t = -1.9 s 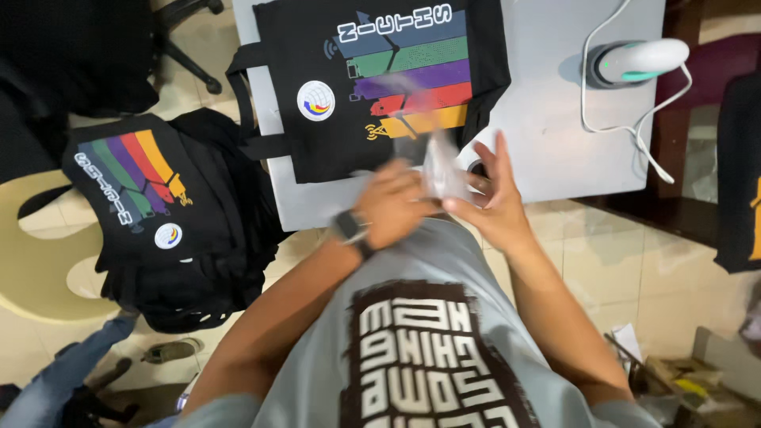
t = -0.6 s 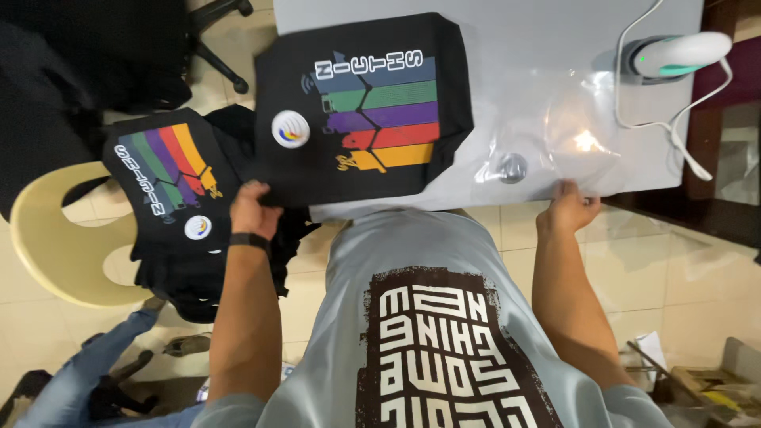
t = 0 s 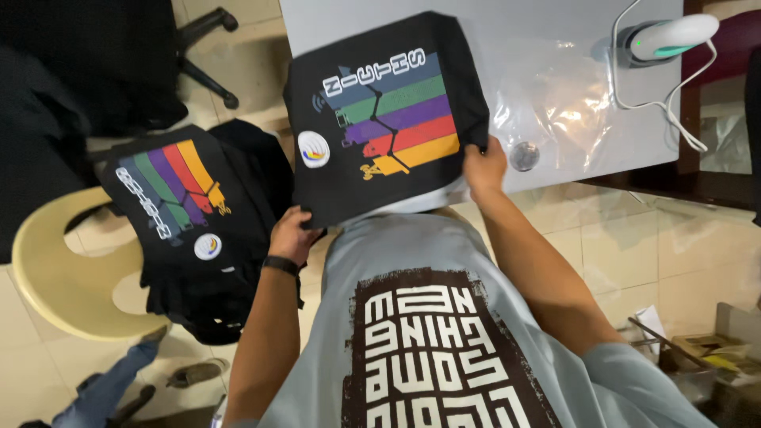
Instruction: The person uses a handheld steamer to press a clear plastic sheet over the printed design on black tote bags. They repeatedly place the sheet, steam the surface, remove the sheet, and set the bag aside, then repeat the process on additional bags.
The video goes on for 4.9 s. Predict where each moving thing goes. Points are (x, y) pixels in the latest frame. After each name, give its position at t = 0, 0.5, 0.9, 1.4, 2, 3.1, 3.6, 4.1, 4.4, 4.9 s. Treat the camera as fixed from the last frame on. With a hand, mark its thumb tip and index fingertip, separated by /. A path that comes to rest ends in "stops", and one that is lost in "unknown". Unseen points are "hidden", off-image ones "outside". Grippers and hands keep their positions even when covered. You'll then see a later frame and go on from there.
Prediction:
black printed tote bag: (383, 119) (384, 131) (311, 141) (102, 261) (254, 182) stops
black printed tote bag: hidden hidden hidden hidden hidden outside outside outside outside (496, 73)
left hand: (315, 220)/(306, 211) (313, 203)/(308, 211) (218, 217)/(216, 229) (152, 396)/(152, 403) (334, 306)/(335, 308) (358, 167)/(355, 172) (743, 147)/outside (745, 192)/(758, 186) (586, 87)/(611, 70) (398, 173)/(402, 170)
right hand: (469, 144)/(479, 134) (466, 145)/(467, 149) (409, 104)/(410, 101) (159, 124)/(165, 117) (401, 167)/(408, 158) outside outside outside outside (559, 110)/(570, 107)

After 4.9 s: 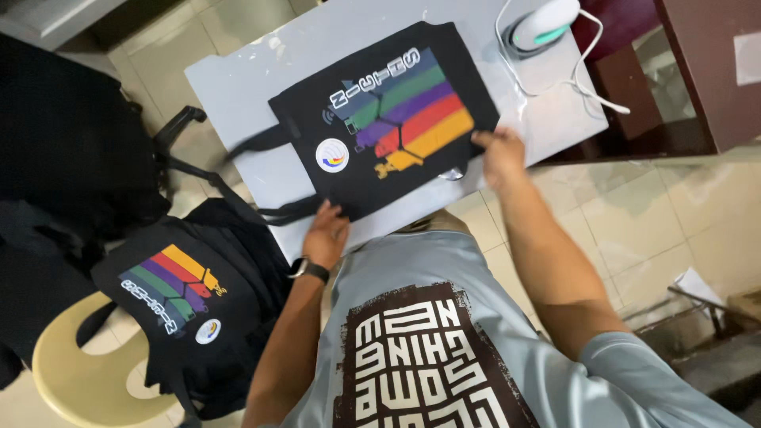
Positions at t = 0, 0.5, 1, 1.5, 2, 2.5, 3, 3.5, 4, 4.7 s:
clear plastic sheet: (499, 107) (499, 107) (499, 107) (499, 107) (499, 107) (499, 107) (499, 107) (499, 107) (524, 125) (411, 135)
left hand: (342, 224)/(344, 220) (371, 216)/(359, 199) (398, 181)/(395, 165) (417, 180)/(412, 173) (448, 178)/(439, 182) (413, 185)/(410, 188) (438, 186)/(435, 188) (430, 189)/(428, 180) (395, 211)/(390, 194) (384, 160)/(381, 150)
right hand: (466, 130)/(477, 124) (474, 141)/(495, 126) (499, 155)/(534, 140) (528, 143)/(580, 118) (419, 202)/(421, 163) (423, 227)/(408, 171) (423, 215)/(413, 166) (508, 137)/(543, 112) (549, 138)/(551, 131) (495, 126)/(491, 125)

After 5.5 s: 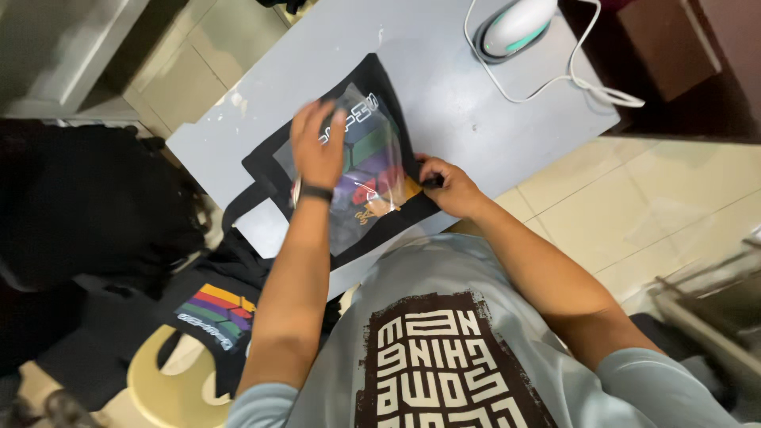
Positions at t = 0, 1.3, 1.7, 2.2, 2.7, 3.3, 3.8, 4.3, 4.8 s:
black printed tote bag: (345, 164) (378, 146) (376, 151) (367, 150) (350, 164) (318, 148) stops
clear plastic sheet: (345, 160) (364, 155) (364, 155) (369, 149) (361, 158) (362, 163) (352, 161) (333, 136) (334, 134)
white and teal handheld steamer: (517, 26) (517, 26) (517, 26) (517, 26) (517, 26) (519, 87) (398, 149) (385, 132) (370, 73)
left hand: (341, 113)/(332, 105) (381, 82)/(404, 59) (402, 81)/(418, 54) (417, 182)/(395, 141) (432, 166)/(402, 131) (411, 210)/(396, 184) (410, 209)/(391, 184) (401, 181)/(378, 155) (397, 182)/(379, 153)
right hand: (424, 191)/(418, 181) (442, 156)/(462, 135) (465, 145)/(473, 133) (464, 140)/(469, 135) (504, 89)/(507, 51) (520, 91)/(525, 52) (399, 151)/(404, 123) (387, 134)/(390, 104) (369, 76)/(375, 43)

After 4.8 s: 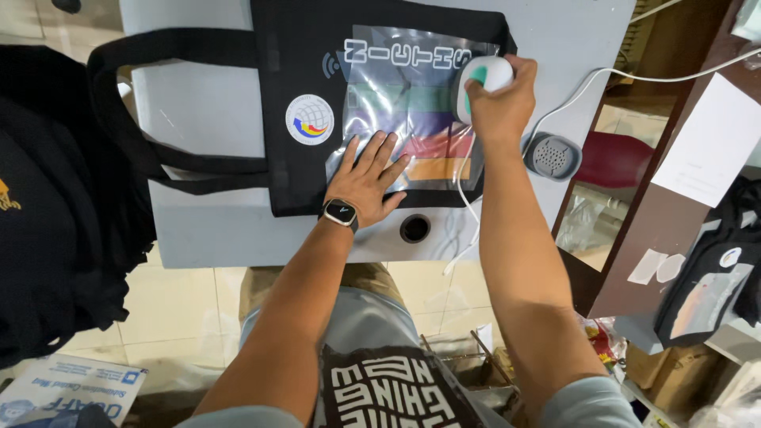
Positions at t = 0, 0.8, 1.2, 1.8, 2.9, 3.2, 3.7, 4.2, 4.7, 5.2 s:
clear plastic sheet: (414, 107) (417, 101) (418, 101) (417, 102) (416, 100) (410, 108) (408, 115) stops
white and teal handheld steamer: (484, 86) (441, 136) (476, 91) (440, 111) (447, 144) (482, 89) (470, 131) (484, 96) (458, 168) (459, 173)
right hand: (472, 83)/(507, 65) (435, 136)/(465, 115) (460, 95)/(491, 78) (432, 109)/(460, 89) (439, 143)/(467, 123) (471, 92)/(502, 74) (458, 136)/(489, 118) (474, 98)/(504, 77) (453, 166)/(479, 148) (451, 172)/(479, 153)

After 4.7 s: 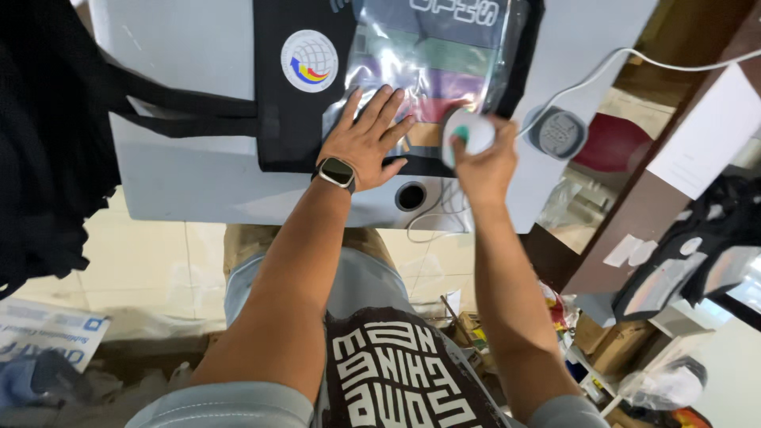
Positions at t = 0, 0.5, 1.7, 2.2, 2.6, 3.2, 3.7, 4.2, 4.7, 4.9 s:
clear plastic sheet: (422, 65) (424, 70) (424, 60) (406, 50) (396, 49) (384, 45) (397, 41) (404, 40) (404, 39) (396, 37)
white and teal handheld steamer: (467, 136) (468, 141) (499, 35) (414, 109) (453, 40) (453, 15) (432, 47) (422, 81) (419, 75) outside
left hand: (407, 161)/(415, 115) (408, 161)/(419, 112) (408, 167)/(401, 142) (352, 177)/(353, 138) (352, 176)/(353, 130) (352, 176)/(352, 127) stops
right hand: (461, 133)/(492, 115) (459, 139)/(491, 122) (488, 31)/(529, 6) (404, 111)/(434, 86) (439, 39)/(473, 13) (438, 16)/outside (419, 48)/(452, 24) (411, 76)/(444, 48) (409, 67)/(439, 43) outside

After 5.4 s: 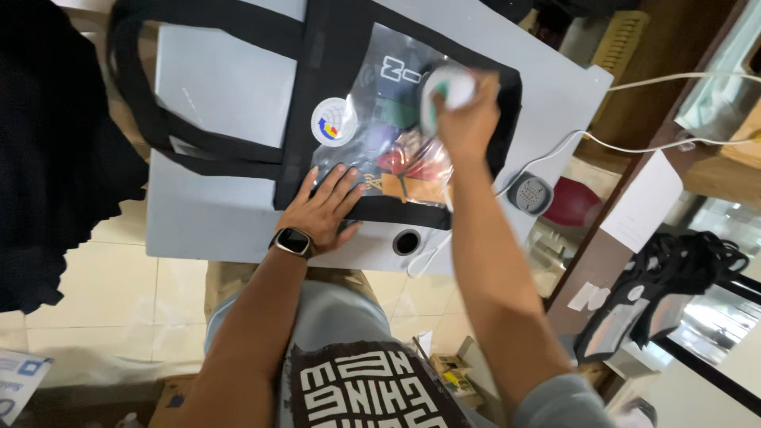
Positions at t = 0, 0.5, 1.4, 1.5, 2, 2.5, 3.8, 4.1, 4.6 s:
clear plastic sheet: (401, 117) (402, 117) (405, 115) (404, 115) (403, 114) (405, 114) (411, 139) stops
white and teal handheld steamer: (447, 95) (411, 114) (390, 137) (378, 149) (386, 135) (391, 124) (417, 193) (444, 174) (458, 144)
right hand: (437, 93)/(466, 79) (402, 111)/(427, 95) (380, 142)/(404, 119) (370, 149)/(394, 126) (375, 133)/(400, 110) (380, 128)/(402, 108) (412, 190)/(437, 180) (434, 173)/(460, 163) (442, 148)/(471, 144)

